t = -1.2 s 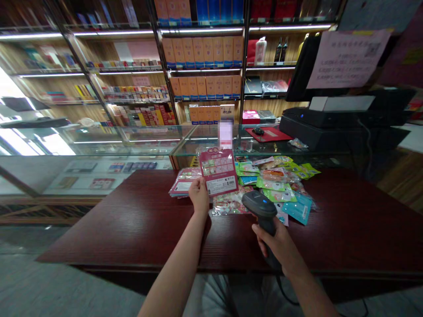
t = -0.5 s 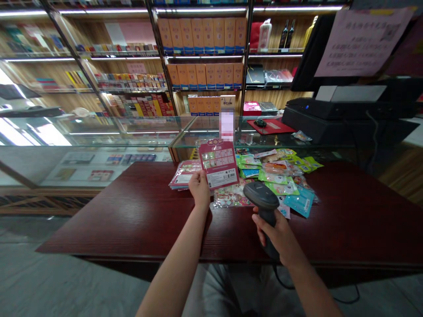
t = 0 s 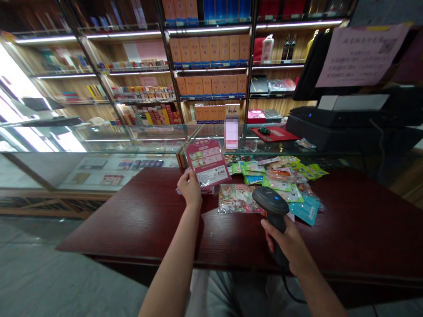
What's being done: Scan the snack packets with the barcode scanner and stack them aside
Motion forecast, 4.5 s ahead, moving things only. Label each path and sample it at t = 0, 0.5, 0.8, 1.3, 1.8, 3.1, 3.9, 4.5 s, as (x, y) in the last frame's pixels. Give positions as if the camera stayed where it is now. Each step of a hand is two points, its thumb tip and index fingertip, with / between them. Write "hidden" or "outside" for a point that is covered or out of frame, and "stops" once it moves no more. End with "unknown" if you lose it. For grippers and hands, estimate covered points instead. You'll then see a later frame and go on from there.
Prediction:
black barcode scanner: (273, 208) (277, 208) (279, 208) (286, 207) (288, 207) (290, 207) (270, 208) (263, 204)
large pink snack packet: (208, 163) (199, 177) stops
large pink snack packet: (239, 199) (239, 199) (239, 199) (239, 199) (250, 197) (243, 191) (218, 162) (219, 165)
left hand: (192, 171)/(196, 172) (182, 177)/(182, 179) (182, 175)/(180, 175) (239, 206)/(240, 197) (240, 215)/(237, 201) (226, 198)/(233, 192) (212, 177)/(213, 176) (212, 177)/(212, 176)
right hand: (261, 218)/(262, 214) (265, 217)/(265, 214) (266, 216)/(267, 214) (272, 216)/(273, 214) (274, 216)/(276, 215) (276, 216)/(277, 215) (260, 220)/(262, 216) (252, 216)/(255, 215)

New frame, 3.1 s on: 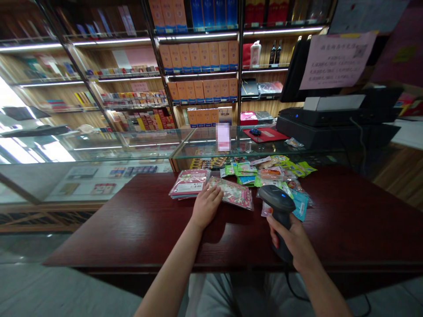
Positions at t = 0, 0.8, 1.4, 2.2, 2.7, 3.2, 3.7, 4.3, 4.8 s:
black barcode scanner: (279, 205) (261, 207) (254, 204) (262, 204) (264, 206) (264, 204) (275, 182) (275, 177) (270, 179)
large pink snack packet: (231, 192) (208, 165) (210, 168) (195, 172) (192, 183) stops
left hand: (220, 200)/(226, 194) (205, 180)/(206, 179) (205, 180)/(205, 179) (179, 176)/(177, 176) (174, 186)/(174, 187) (192, 183)/(190, 177) (231, 186)/(232, 179) (245, 174)/(243, 168) (226, 170)/(229, 174)
right hand: (266, 214)/(268, 213) (251, 219)/(253, 215) (244, 216)/(247, 215) (251, 216)/(253, 212) (254, 216)/(255, 213) (254, 215)/(255, 211) (266, 188)/(264, 187) (268, 181)/(266, 181) (264, 186)/(260, 185)

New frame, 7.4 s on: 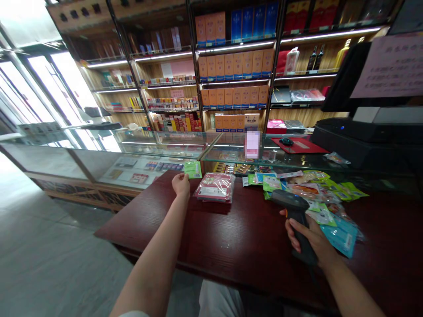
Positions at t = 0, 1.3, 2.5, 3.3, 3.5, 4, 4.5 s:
black barcode scanner: (292, 208) (297, 204) (301, 201) (294, 205) (295, 205) (302, 203) (299, 205)
small green snack packet: (192, 169) (195, 182) (195, 182) (195, 182) (195, 182) (195, 182) hidden
small green snack packet: (271, 183) (271, 183) (248, 183) (247, 178) (247, 178) (237, 162) (219, 171)
left hand: (188, 174)/(187, 174) (226, 170)/(226, 165) (251, 188)/(245, 185) (249, 186)/(246, 183) (249, 186)/(245, 182) (234, 169)/(234, 167) unknown
right hand: (288, 218)/(284, 213) (290, 215)/(286, 210) (295, 211)/(288, 206) (288, 216)/(287, 214) (288, 214)/(286, 212) stops

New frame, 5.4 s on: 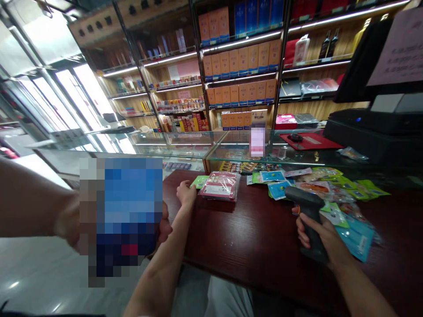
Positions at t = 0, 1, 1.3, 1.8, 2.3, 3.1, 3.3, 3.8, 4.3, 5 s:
black barcode scanner: (307, 203) (323, 197) (324, 197) (312, 200) (298, 204) (292, 210) (293, 211) (305, 204) stops
small blue and silver snack packet: (279, 189) (279, 189) (282, 184) (263, 181) (255, 179) (259, 187) (259, 187) (253, 171) (196, 163) (200, 181)
right hand: (298, 213)/(295, 210) (310, 204)/(307, 202) (311, 203)/(307, 201) (302, 208)/(297, 204) (290, 215)/(289, 213) (287, 223)/(287, 223) (287, 223)/(288, 223) (297, 216)/(295, 213) (294, 216)/(294, 214) (294, 216)/(293, 213)

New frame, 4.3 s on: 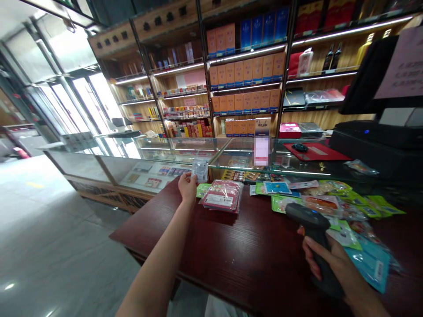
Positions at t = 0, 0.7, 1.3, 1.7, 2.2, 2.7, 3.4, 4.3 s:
black barcode scanner: (312, 224) (311, 223) (317, 218) (323, 217) (323, 217) (307, 222) (305, 226) (318, 238)
small blue and silver snack packet: (200, 171) (202, 189) stops
small blue and silver snack packet: (276, 188) (276, 188) (276, 188) (276, 188) (268, 186) (261, 191) (267, 197) (268, 197)
left hand: (197, 175)/(193, 175) (196, 190)/(195, 191) (230, 173)/(228, 169) (277, 192)/(275, 186) (265, 193)/(266, 196) (258, 194)/(258, 196) (260, 194)/(260, 199) (260, 194)/(260, 200)
right hand: (302, 235)/(301, 232) (301, 235)/(300, 231) (308, 228)/(306, 226) (311, 225)/(308, 223) (312, 226)/(308, 222) (299, 233)/(296, 228) (298, 242)/(297, 238) (309, 252)/(306, 246)

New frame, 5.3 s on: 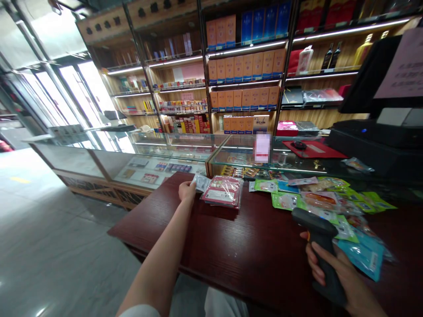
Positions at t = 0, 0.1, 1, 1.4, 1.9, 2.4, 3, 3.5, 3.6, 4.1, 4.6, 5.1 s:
black barcode scanner: (318, 229) (319, 229) (318, 226) (320, 225) (316, 225) (308, 217) (318, 216) (321, 218) (320, 219) stops
small green snack packet: (264, 186) (264, 186) (264, 186) (265, 183) (261, 188) (261, 189) (262, 188) (245, 168) (229, 165) (201, 180) stops
left hand: (196, 183)/(196, 184) (196, 184)/(196, 186) (262, 188)/(261, 178) (261, 189)/(262, 189) (261, 192)/(261, 193) (261, 194)/(260, 195) (261, 193)/(260, 194) (240, 175)/(241, 175) (224, 171)/(226, 171) (193, 182)/(195, 184) (192, 182)/(192, 182) (198, 181)/(196, 180)
right hand: (309, 242)/(303, 236) (309, 242)/(303, 237) (312, 237)/(305, 232) (312, 237)/(306, 231) (308, 233)/(303, 228) (301, 227)/(301, 225) (312, 227)/(308, 223) (316, 232)/(307, 224) (315, 232)/(307, 225) (312, 232)/(305, 221) (312, 232)/(304, 221) (313, 232)/(306, 225)

